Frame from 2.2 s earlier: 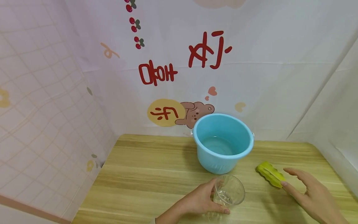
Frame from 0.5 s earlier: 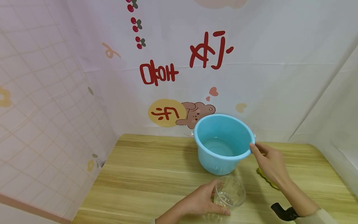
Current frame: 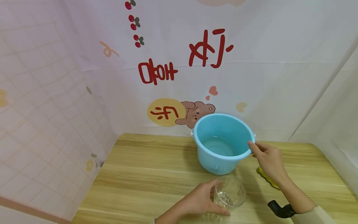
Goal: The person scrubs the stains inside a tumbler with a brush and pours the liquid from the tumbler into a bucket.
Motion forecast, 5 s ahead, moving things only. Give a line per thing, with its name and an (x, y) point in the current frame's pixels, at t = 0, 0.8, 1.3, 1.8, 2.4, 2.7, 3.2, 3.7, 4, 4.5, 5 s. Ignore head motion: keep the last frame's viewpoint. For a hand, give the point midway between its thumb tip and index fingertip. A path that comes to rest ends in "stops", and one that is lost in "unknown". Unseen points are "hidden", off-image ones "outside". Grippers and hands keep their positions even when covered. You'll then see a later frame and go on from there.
clear glass tumbler: (228, 195) (228, 195) (226, 193) (218, 187) (206, 181) (201, 179) (192, 172) (185, 162) (184, 155) (182, 145) (182, 136)
left hand: (229, 199) (229, 201) (227, 198) (221, 192) (210, 186) (205, 183) (196, 176) (190, 167) (188, 160) (185, 148) (185, 137)

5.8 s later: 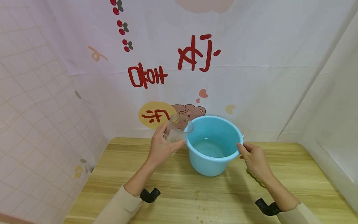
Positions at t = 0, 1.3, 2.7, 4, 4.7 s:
clear glass tumbler: (178, 131) (187, 127) (193, 129) (196, 130) (197, 130)
left hand: (180, 132) (188, 129) (194, 129) (196, 131) (197, 132)

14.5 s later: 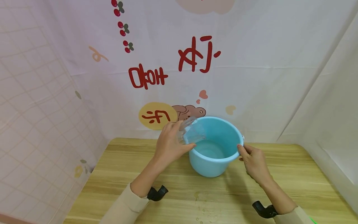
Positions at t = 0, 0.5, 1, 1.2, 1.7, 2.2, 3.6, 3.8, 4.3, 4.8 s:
clear glass tumbler: (190, 131) (186, 132) (180, 135) (178, 138) (175, 149) (173, 154) (192, 182) (195, 183) (208, 191) (210, 196)
left hand: (191, 134) (187, 134) (181, 137) (180, 140) (178, 148) (176, 153) (196, 187) (200, 188) (211, 196) (213, 201)

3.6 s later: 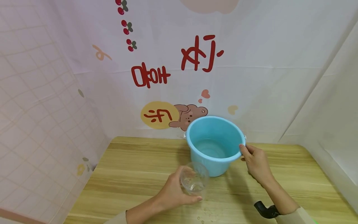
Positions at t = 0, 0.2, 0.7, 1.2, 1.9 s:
clear glass tumbler: (194, 180) (197, 182) (210, 190) (212, 195) (213, 197)
left hand: (198, 186) (202, 187) (212, 195) (215, 200) (215, 203)

